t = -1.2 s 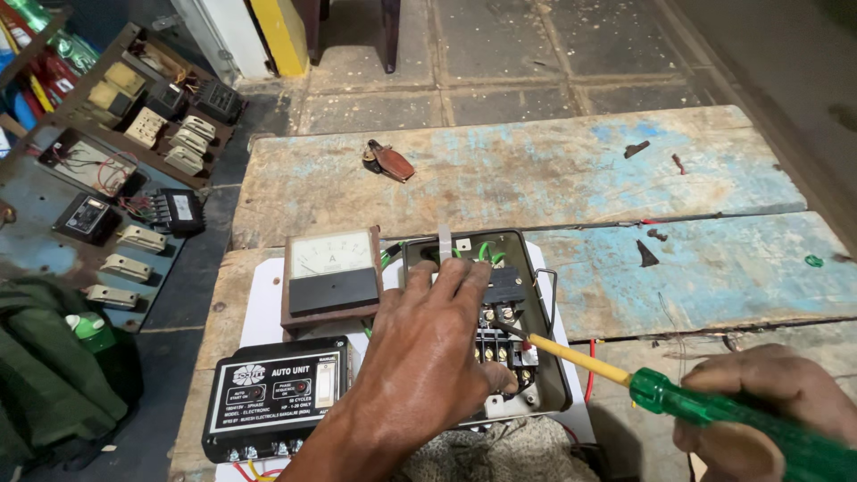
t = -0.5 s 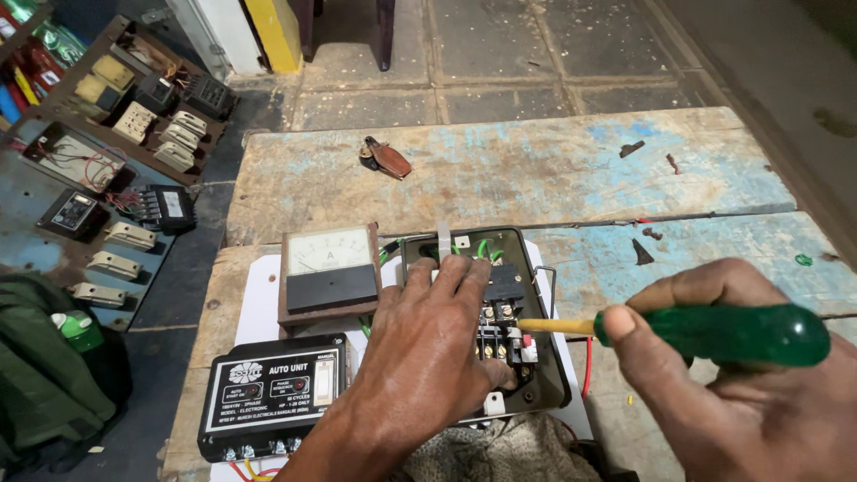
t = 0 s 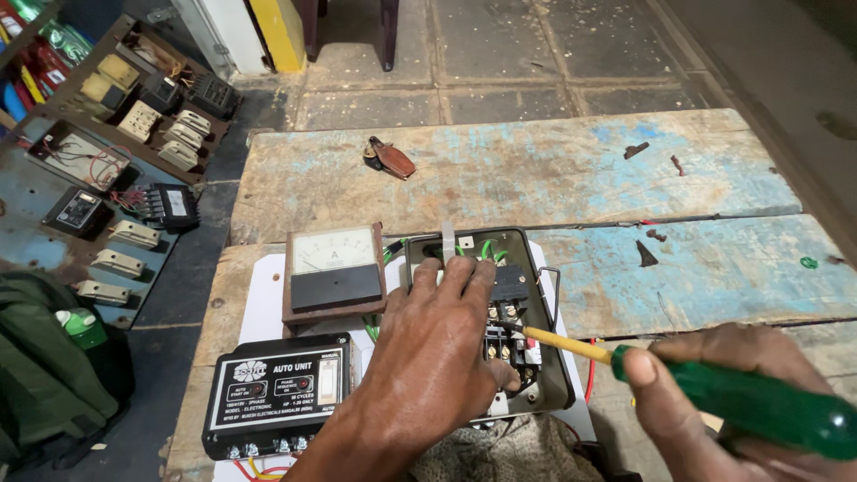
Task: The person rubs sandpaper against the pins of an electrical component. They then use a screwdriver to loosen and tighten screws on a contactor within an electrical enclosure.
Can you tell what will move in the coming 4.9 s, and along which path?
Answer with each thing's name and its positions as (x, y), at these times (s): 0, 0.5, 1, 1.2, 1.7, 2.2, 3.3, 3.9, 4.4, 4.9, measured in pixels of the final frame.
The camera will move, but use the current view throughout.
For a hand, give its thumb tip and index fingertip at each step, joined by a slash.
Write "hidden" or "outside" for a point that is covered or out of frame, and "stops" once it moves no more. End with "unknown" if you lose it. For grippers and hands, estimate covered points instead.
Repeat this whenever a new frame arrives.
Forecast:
green-handled screwdriver with yellow shaft: (656, 374) (661, 398) (668, 414) (661, 411) (655, 428) (658, 435) (660, 434) (663, 438) (675, 415) (664, 408)
right hand: (635, 365)/(660, 373) (631, 384)/(656, 403) (667, 404)/(691, 423) (663, 411)/(675, 414) (663, 444)/(679, 420) (667, 447)/(686, 423) (681, 462)/(689, 428) (669, 472)/(684, 435) (678, 435)/(683, 402) (681, 433)/(690, 403)

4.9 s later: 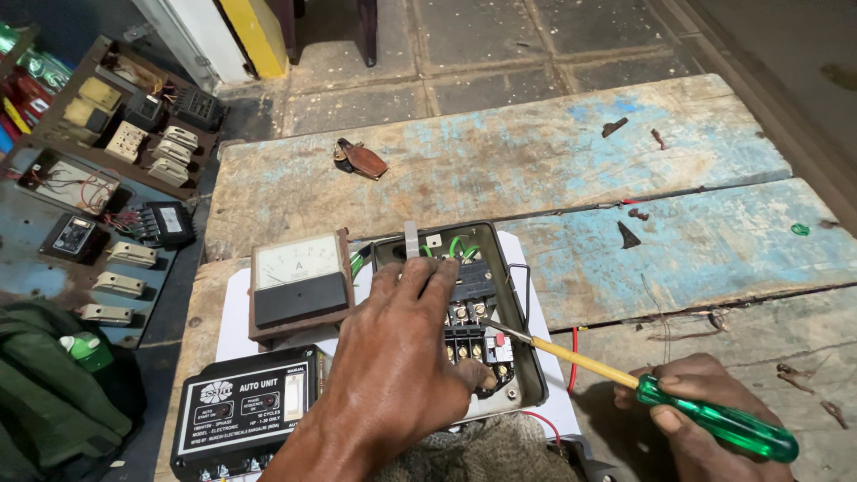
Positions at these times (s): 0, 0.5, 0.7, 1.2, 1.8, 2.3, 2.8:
green-handled screwdriver with yellow shaft: (645, 388) (640, 396) (639, 392) (638, 392) (758, 374) (497, 332) (474, 315)
right hand: (664, 413)/(671, 382) (696, 431)/(657, 399) (673, 424)/(661, 395) (669, 424)/(671, 393) (773, 372)/(748, 377) (493, 353)/(476, 316) (486, 339)/(485, 317)

